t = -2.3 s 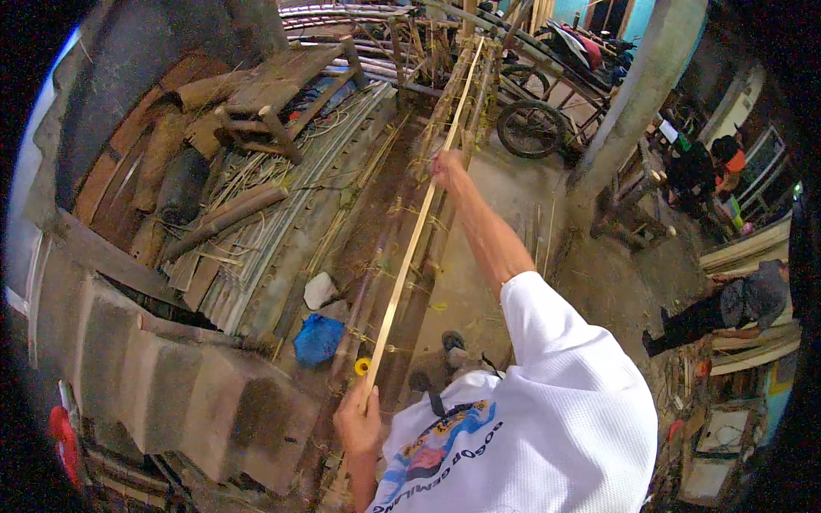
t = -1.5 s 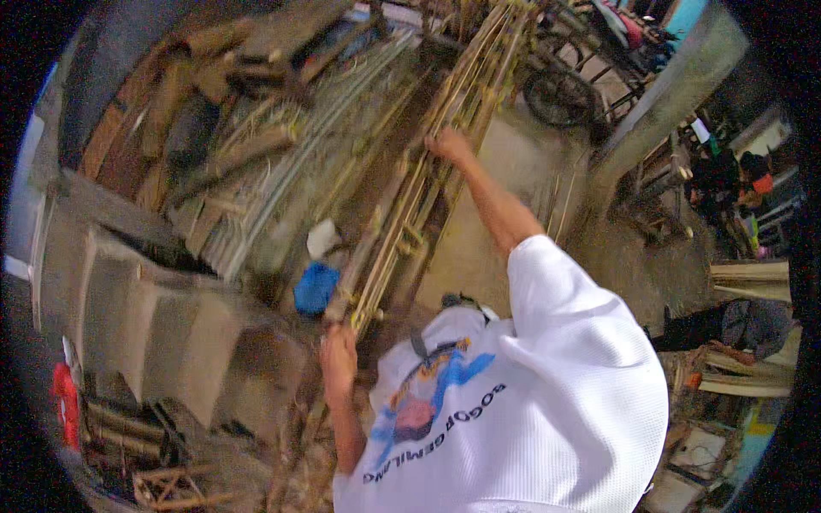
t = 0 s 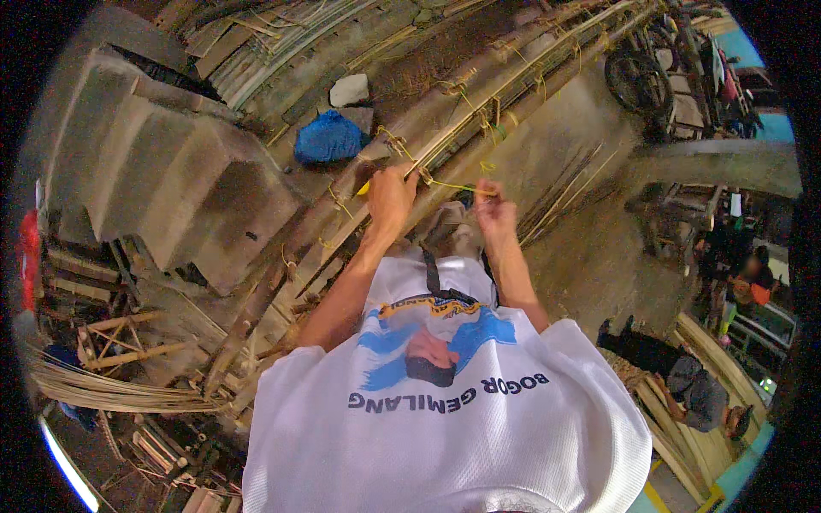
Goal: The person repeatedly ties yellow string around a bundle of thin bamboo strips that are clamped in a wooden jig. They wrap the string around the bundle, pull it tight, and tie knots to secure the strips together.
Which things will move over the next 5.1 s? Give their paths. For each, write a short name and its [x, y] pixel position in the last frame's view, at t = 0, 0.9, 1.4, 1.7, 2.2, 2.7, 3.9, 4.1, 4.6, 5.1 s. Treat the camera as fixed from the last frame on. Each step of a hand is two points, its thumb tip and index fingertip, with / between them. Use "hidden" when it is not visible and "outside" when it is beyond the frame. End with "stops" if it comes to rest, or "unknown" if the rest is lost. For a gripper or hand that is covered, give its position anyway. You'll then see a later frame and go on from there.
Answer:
long pale bamboo strip: [443, 139] [442, 136] [438, 134] [481, 103] [491, 93] [497, 89] [406, 175] [398, 169] [417, 159] [405, 177]
yellow string: [436, 181] [420, 177] [413, 172] [472, 151] [399, 114] [486, 112] [372, 241] [346, 252] [316, 233] [366, 233]
left hand: [415, 172]/[412, 167] [419, 179]/[413, 185] [381, 95]/[382, 111] [463, 126]/[449, 123] [465, 127]/[459, 116] [473, 120]/[467, 122] [362, 226]/[358, 227] [360, 215]/[359, 216] [360, 221]/[362, 216] [349, 155]/[356, 162]
right hand: [500, 187]/[495, 183] [472, 179]/[474, 186] [453, 189]/[448, 190] [502, 148]/[487, 155] [389, 84]/[384, 75] [543, 130]/[542, 138] [430, 239]/[420, 243] [384, 211]/[387, 207] [319, 172]/[327, 170] [437, 221]/[436, 230]

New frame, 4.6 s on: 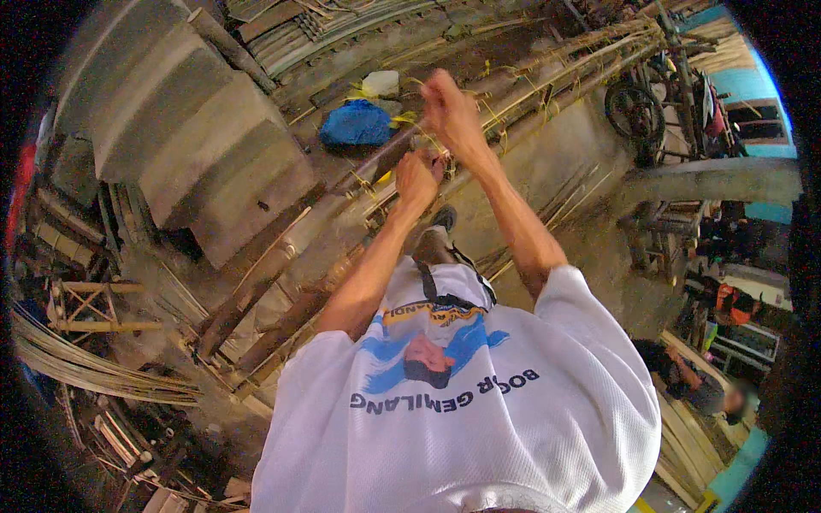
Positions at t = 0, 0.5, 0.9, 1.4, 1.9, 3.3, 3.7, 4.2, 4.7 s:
long pale bamboo strip: [488, 122] [475, 135] [475, 135] [475, 135] [475, 135] [475, 135] [475, 135] [514, 93] [509, 107]
yellow string: [426, 139] [458, 160] [449, 159] stops
yellow string: [368, 192] [368, 192] [368, 192] [396, 203] [379, 178] [357, 202] stops
yellow string: [495, 118] [495, 118] [495, 118] [495, 118] [495, 118] [495, 118] [495, 118] [569, 77] [553, 67]
left hand: [435, 162]/[434, 160] [449, 95]/[448, 105] [404, 128]/[388, 139] [369, 218]/[376, 208] [377, 203]/[378, 200] [336, 146]/[329, 158] [560, 98]/[552, 89] [550, 85]/[542, 82] [555, 86]/[549, 86]
right hand: [426, 97]/[432, 98] [492, 183]/[492, 190] [460, 216]/[442, 228] [437, 186]/[433, 184] [340, 159]/[348, 157] [490, 232]/[476, 238] [574, 144]/[557, 139] [607, 83]/[607, 80] [535, 33]/[536, 35]

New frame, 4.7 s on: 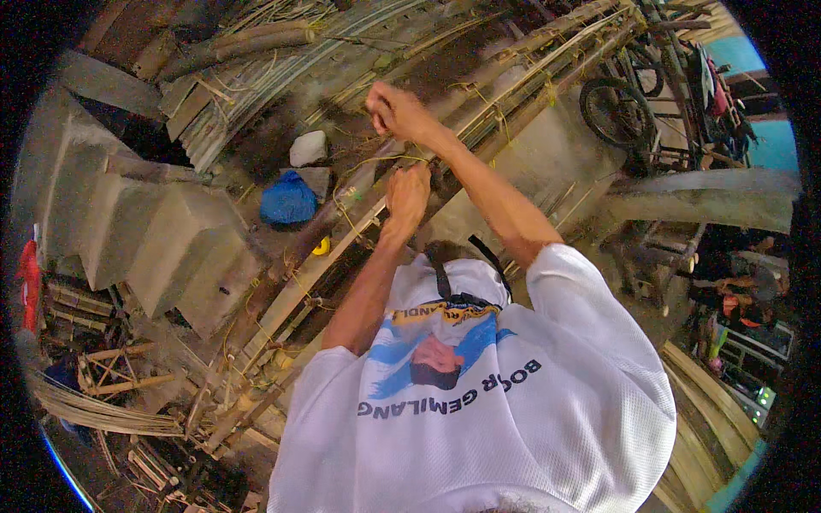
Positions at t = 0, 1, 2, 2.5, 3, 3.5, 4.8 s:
long pale bamboo strip: [380, 208] [398, 190] [413, 172] [444, 144] [444, 144] [455, 129] [462, 125]
yellow string: [408, 156] [428, 170] [501, 66] [514, 91] [499, 113] [515, 94] [515, 94]
yellow string: [493, 109] [493, 109] [493, 109] [493, 109] [493, 109] [537, 99] [518, 91]
left hand: [426, 173]/[421, 173] [388, 100]/[367, 106] [485, 122]/[479, 123] [462, 44]/[466, 54] [441, 75]/[439, 86] [530, 85]/[521, 83] [494, 32]/[495, 43]
right hand: [373, 113]/[381, 111] [494, 180]/[485, 184] [503, 76]/[502, 80] [535, 142]/[537, 150] [519, 151]/[509, 159] [578, 104]/[569, 101] [542, 119]/[542, 120]

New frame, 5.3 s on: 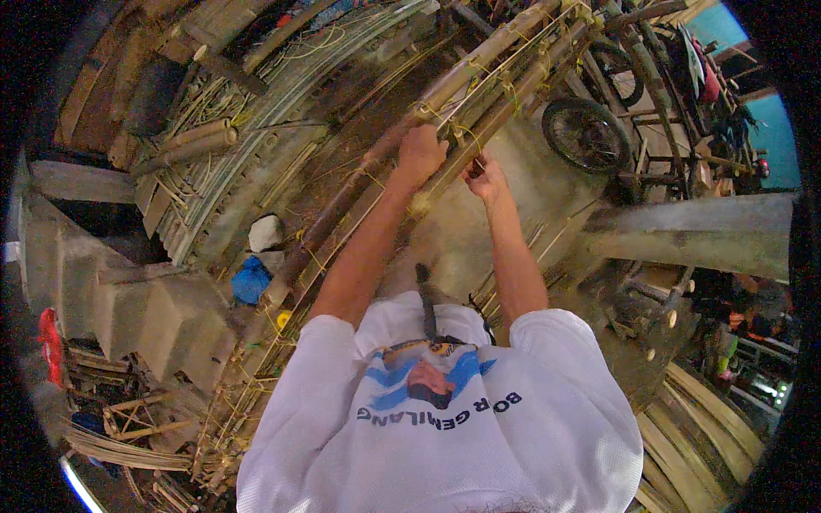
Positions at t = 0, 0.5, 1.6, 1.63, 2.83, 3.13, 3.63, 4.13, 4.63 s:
long pale bamboo strip: [327, 263] [334, 247] [373, 207] [373, 207] [381, 181] [432, 129] [392, 165] [406, 158] [408, 156]
yellow string: [462, 135] [398, 123] [440, 129] [441, 123] [475, 47] stops
yellow string: [505, 87] [505, 87] [505, 87] [505, 87] [497, 89] [486, 87] [524, 57] [505, 37] [525, 54]
left hand: [447, 141]/[431, 133] [446, 131]/[436, 130] [394, 107]/[385, 123] [397, 100]/[386, 115] [480, 85]/[476, 89] [443, 37]/[449, 48] [513, 56]/[501, 57] stops
right hand: [486, 151]/[471, 153] [382, 101]/[382, 96] [475, 178]/[469, 187] [483, 170]/[475, 180] [526, 96]/[526, 97] [515, 122]/[514, 120] [541, 82]/[530, 80] [469, 24]/[484, 32] [554, 76]/[558, 80]

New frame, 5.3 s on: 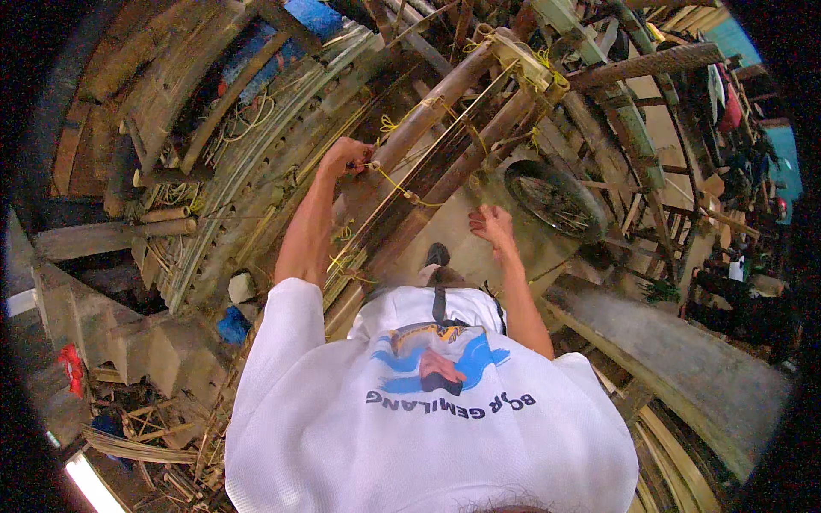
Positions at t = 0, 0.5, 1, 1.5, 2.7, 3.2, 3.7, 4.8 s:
long pale bamboo strip: [333, 267] [333, 267] [335, 252] [335, 254] [356, 237] [356, 237] [356, 237] [380, 210]
yellow string: [408, 194] [405, 209] [392, 167] stops
yellow string: [470, 130] [470, 130] [484, 126] [431, 109] [460, 133] [461, 134] [460, 139] [424, 113]
yellow string: [523, 82] [523, 82] [523, 82] [523, 82] [523, 82] [523, 82] [523, 82] [412, 68]
left hand: [367, 155]/[363, 159] [344, 160]/[337, 161] [469, 135]/[460, 141] [468, 136]/[465, 133] [412, 85]/[420, 93] [361, 138]/[369, 143] [315, 106]/[317, 119] [505, 86]/[496, 72]
right hand: [482, 206]/[478, 210] [505, 197]/[494, 205] [558, 131]/[557, 136] [412, 82]/[419, 80] [509, 164]/[509, 168] [538, 159]/[537, 165] [531, 174]/[524, 196] [434, 45]/[444, 49]

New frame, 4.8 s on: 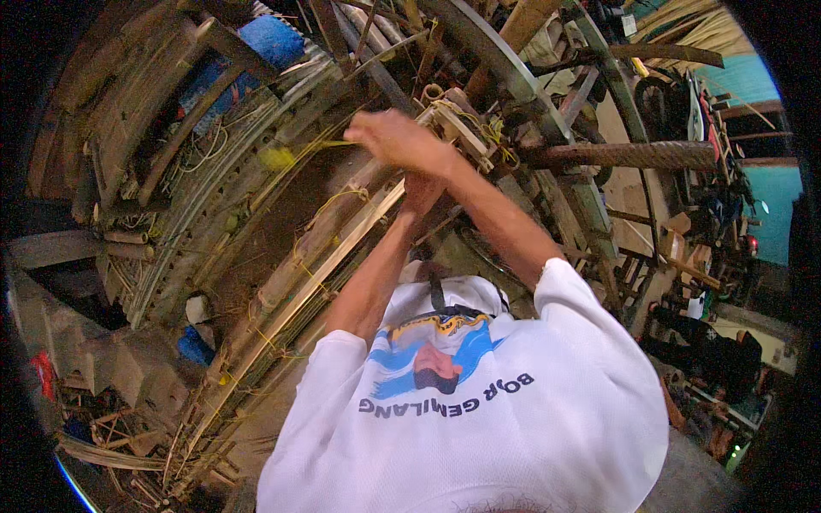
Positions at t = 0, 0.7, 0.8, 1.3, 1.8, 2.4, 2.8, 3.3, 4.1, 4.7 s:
long pale bamboo strip: [308, 289] [305, 289] [280, 314] [280, 314] [280, 314] [280, 314] [280, 314] [280, 314] [280, 314] hidden
yellow string: [353, 194] [353, 194] [353, 194] [365, 204] [376, 214] [357, 191] [317, 309] hidden hidden hidden
yellow string: [344, 142] [472, 173] [468, 172] [449, 154] [456, 154] [456, 154] [456, 154] hidden hidden hidden
thin bamboo strip: hidden hidden hidden hidden hidden hidden hidden hidden [344, 458] [385, 411]
left hand: [449, 159]/[441, 141] [453, 152]/[449, 152] [448, 147]/[446, 150] [392, 87]/[405, 100] [261, 214]/[254, 221] [216, 115]/[206, 94] [292, 272]/[300, 275] [355, 401]/[358, 398] [409, 390]/[416, 384] [398, 379]/[401, 377]
right hand: [365, 123]/[379, 122] [517, 185]/[514, 197] [506, 186]/[504, 196] [515, 197]/[512, 208] [525, 228]/[517, 233] [479, 242]/[470, 262] [422, 285]/[431, 288] [321, 352]/[326, 343] [381, 303]/[385, 293] [363, 351]/[359, 341]

